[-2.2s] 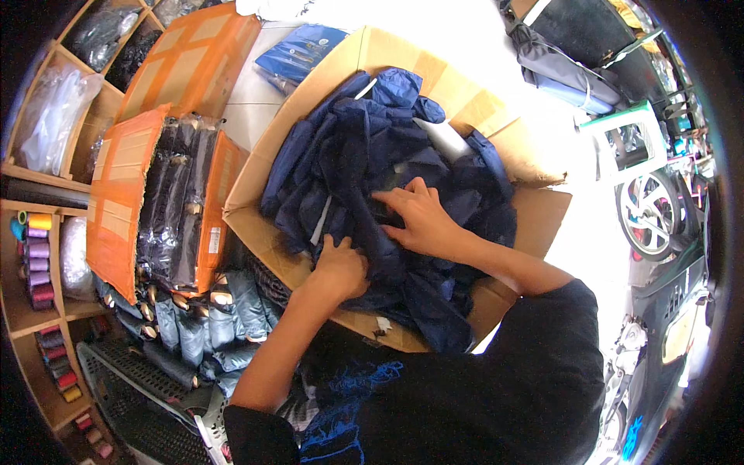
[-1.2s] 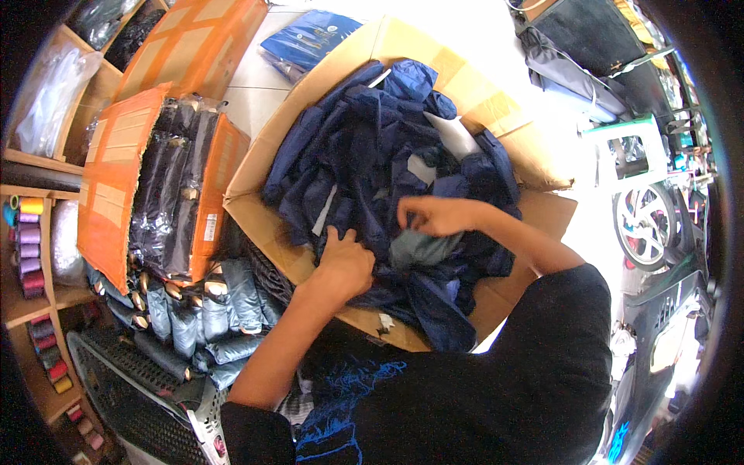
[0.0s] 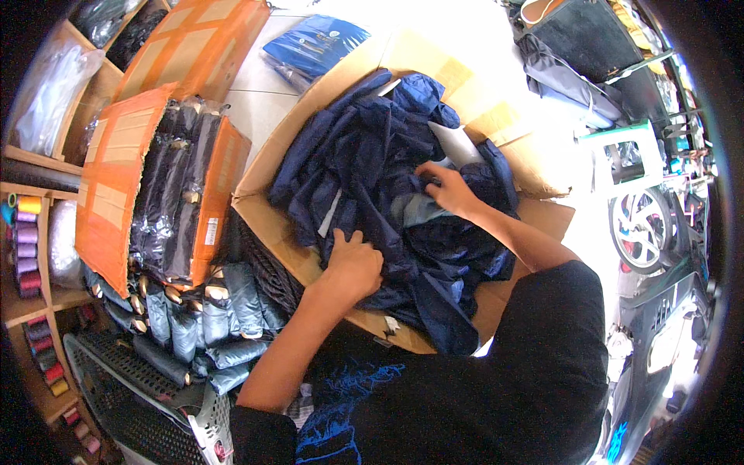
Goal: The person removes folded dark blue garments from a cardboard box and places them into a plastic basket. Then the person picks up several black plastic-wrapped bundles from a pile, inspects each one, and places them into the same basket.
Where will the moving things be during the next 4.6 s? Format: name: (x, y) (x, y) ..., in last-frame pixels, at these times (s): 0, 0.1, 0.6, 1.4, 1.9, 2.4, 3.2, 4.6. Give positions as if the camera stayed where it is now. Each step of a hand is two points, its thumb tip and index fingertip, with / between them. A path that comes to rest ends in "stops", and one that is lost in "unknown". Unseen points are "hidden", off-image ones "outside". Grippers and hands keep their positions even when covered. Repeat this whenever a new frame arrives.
open brown cardboard box: (401, 192) (401, 192) (404, 188) (402, 214) (402, 214) (409, 201) (407, 196) (402, 198)
heap of navy fabric sleeves: (392, 200) (393, 203) (399, 196) (383, 210) (383, 210) (402, 192) (398, 192) (412, 207)
bunch of grey-blue fabric sleeves: (418, 209) (421, 224) (460, 153) (296, 221) (316, 303) stops
left hand: (372, 277)/(366, 267) (373, 276)/(367, 266) (394, 258)/(384, 226) (315, 303)/(263, 236) (302, 328)/(269, 300) (384, 282)/(366, 272) (394, 255)/(355, 249) (383, 181)/(376, 131)
right hand: (427, 188)/(417, 171) (424, 205)/(410, 187) (481, 137)/(465, 146) (354, 268)/(332, 205) (395, 221)/(382, 207) (468, 178)/(463, 164) (401, 252)/(384, 236) (426, 155)/(422, 159)

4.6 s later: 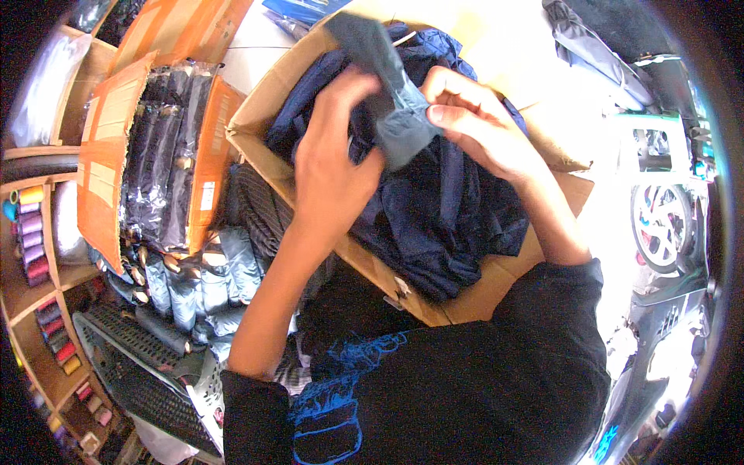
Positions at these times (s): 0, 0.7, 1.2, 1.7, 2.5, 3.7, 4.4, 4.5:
open brown cardboard box: (409, 160) (409, 160) (406, 160) (403, 157) (394, 160) (389, 152) (414, 150) (422, 158)
heap of navy fabric sleeves: (413, 174) (400, 162) (410, 150) (421, 152) (418, 153) (420, 161) (409, 162) (412, 160)
grey-blue umbrella sleeve: (386, 93) (262, 300) hidden hidden hidden hidden hidden hidden
left hand: (381, 141)/(370, 82) (268, 303)/(249, 296) (346, 226)/(323, 228) (348, 233)/(328, 230) (357, 229)/(334, 229) (365, 228)/(343, 233) (351, 210)/(340, 189) (345, 164)/(339, 152)
right hand: (432, 112)/(427, 117) (396, 153)/(385, 139) (427, 174)/(436, 164) (395, 184)/(406, 164) (395, 211)/(402, 185) (431, 107)/(433, 71) (479, 182)/(492, 145) (454, 192)/(461, 158)

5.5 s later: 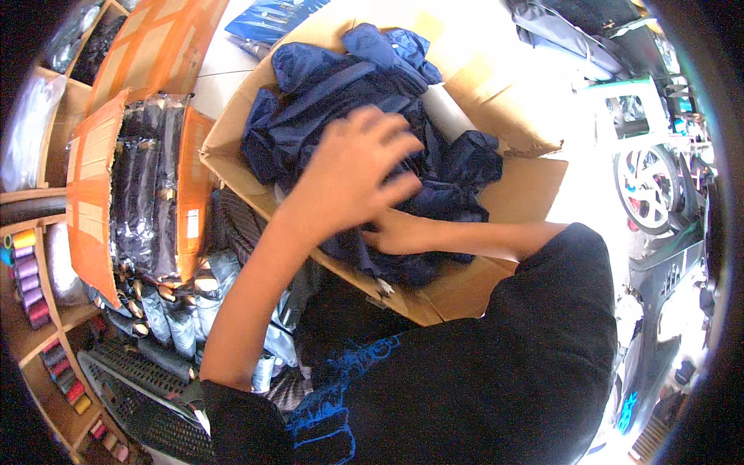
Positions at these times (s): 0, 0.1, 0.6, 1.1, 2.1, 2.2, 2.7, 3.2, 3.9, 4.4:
heap of navy fabric sleeves: (370, 151) (368, 147) (368, 156) (369, 154) (362, 154) (362, 155) (364, 154) (362, 153) (355, 149) (365, 176)
grey-blue umbrella sleeve: hidden hidden hidden hidden hidden hidden hidden hidden (418, 192) (375, 100)
left hand: (408, 183)/(413, 147) (411, 226)/(415, 190) (315, 167)/(310, 153) (338, 224)/(321, 213) (337, 217)/(328, 208) (338, 215)/(329, 206) (391, 268)/(366, 248) (353, 237)/(347, 222) (362, 243)/(355, 236) (301, 136)/(325, 120)
right hand: (362, 242)/(356, 226) (381, 245)/(376, 230) (428, 201)/(415, 188) (477, 166)/(459, 151) (416, 185)/(411, 178) (408, 200)/(399, 196) (420, 240)/(413, 235) (409, 263)/(389, 217) (437, 186)/(418, 172) (388, 112)/(376, 100)

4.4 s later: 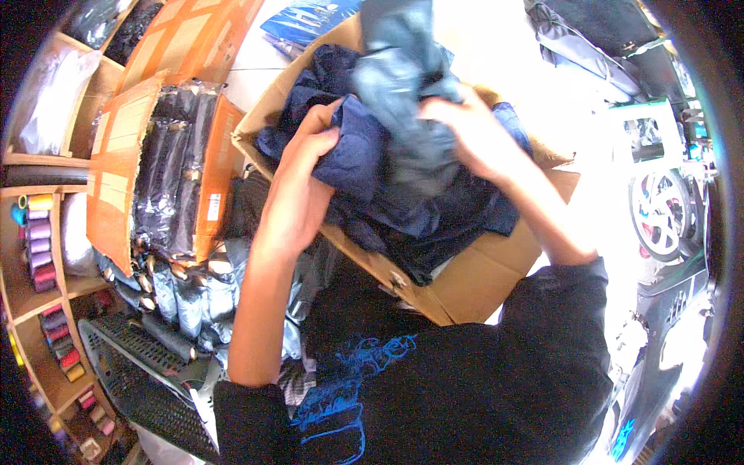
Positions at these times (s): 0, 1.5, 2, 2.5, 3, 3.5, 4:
heap of navy fabric sleeves: (389, 169) (397, 150) (390, 154) (394, 147) (382, 153) (388, 155) (310, 127)
grey-blue umbrella sleeve: (405, 99) (320, 262) hidden hidden hidden hidden hidden
navy umbrella sleeve: (351, 149) hidden hidden (257, 314) stops
grey-blue umbrella sleeve: hidden (434, 230) (326, 294) (290, 263) (301, 257) stops
grey-blue umbrella sleeve: hidden hidden (420, 266) (426, 267) (430, 228) (255, 295) hidden
grey-blue umbrella sleeve: hidden hidden (438, 166) (438, 166) (438, 166) (430, 195) (357, 244)
left hand: (334, 122)/(358, 111) (316, 297)/(305, 275) (269, 274)/(280, 272) (334, 292)/(321, 274) (327, 291)/(317, 263) (251, 294)/(235, 262) (342, 268)/(316, 205)
right hand: (415, 112)/(405, 102) (439, 229)/(429, 221) (402, 252)/(396, 252) (431, 264)/(424, 257) (436, 218)/(431, 216) (455, 183)/(443, 154) (376, 217)/(375, 205)

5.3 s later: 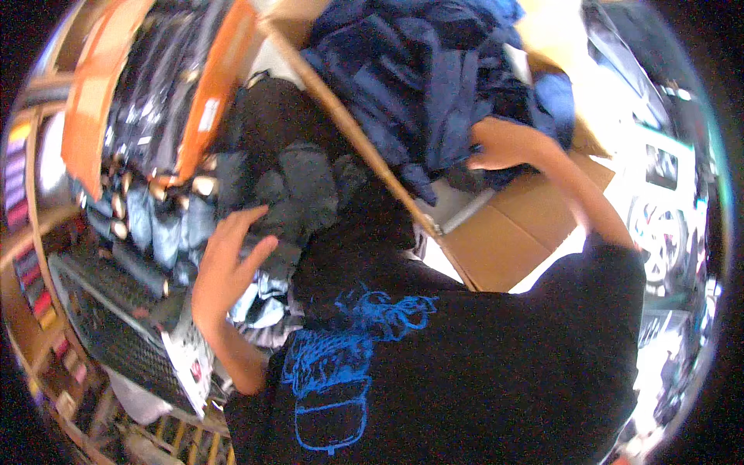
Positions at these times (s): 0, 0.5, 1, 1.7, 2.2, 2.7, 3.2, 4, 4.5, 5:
grey-blue umbrella sleeve: (277, 238) (302, 254) hidden hidden hidden hidden hidden hidden hidden hidden
grey-blue umbrella sleeve: (467, 177) (318, 134) (174, 365) (122, 265) (136, 264) (169, 291) (178, 299) (189, 267) (169, 285) (161, 284)
folded grey-blue umbrella with wooden handle: hidden hidden (104, 338) (123, 238) (120, 244) (78, 384) (178, 269) (227, 208) (207, 268) (211, 295)
left hand: (272, 242)/(263, 210) (295, 272)/(278, 247) (190, 320)/(188, 317) (145, 243)/(118, 233) (120, 240)/(112, 240) outside/(101, 435) (208, 309)/(213, 291) (216, 259)/(201, 250) (187, 277)/(166, 267) (199, 272)/(173, 272)
right hand: (475, 167)/(473, 153) (406, 39)/outside (151, 304)/(155, 295) (140, 228)/(136, 209) (161, 234)/(157, 217) (120, 246)/(119, 232) (169, 268)/(155, 243) (199, 175)/(207, 206) (200, 266)/(186, 245) (210, 302)/(189, 270)

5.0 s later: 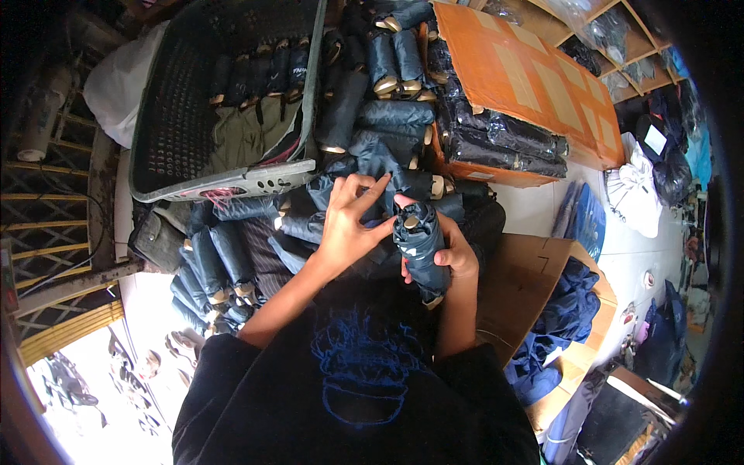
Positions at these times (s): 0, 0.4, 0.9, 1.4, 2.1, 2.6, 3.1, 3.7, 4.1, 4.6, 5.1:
grey-blue umbrella sleeve: (381, 169) (405, 179) (395, 187) (381, 205) (379, 182) (359, 190) (369, 191) (373, 174) (390, 154) (377, 169) (385, 171)
folded grey-blue umbrella with wooden handle: (422, 250) (419, 248) (422, 247) (425, 253) (419, 241) (417, 231) (420, 224) (419, 224) (424, 221) (413, 243) (406, 243)
left hand: (394, 210)/(387, 179) (391, 208)/(396, 187) (394, 209)/(405, 192) (380, 199)/(385, 190) (375, 210)/(381, 198) (380, 219)/(385, 207) (385, 224)/(386, 206) (402, 223)/(410, 207) (399, 225)/(404, 205) (387, 209)/(381, 188) (365, 200)/(361, 174)
right hand: (438, 260)/(400, 202) (426, 259)/(402, 199) (425, 257)/(409, 200) (423, 285)/(406, 217) (403, 262)/(415, 192) (400, 246)/(413, 188) (403, 236)/(423, 180) (401, 227)/(424, 186) (399, 222)/(430, 183) (384, 239)/(412, 185) (400, 241)/(406, 191)

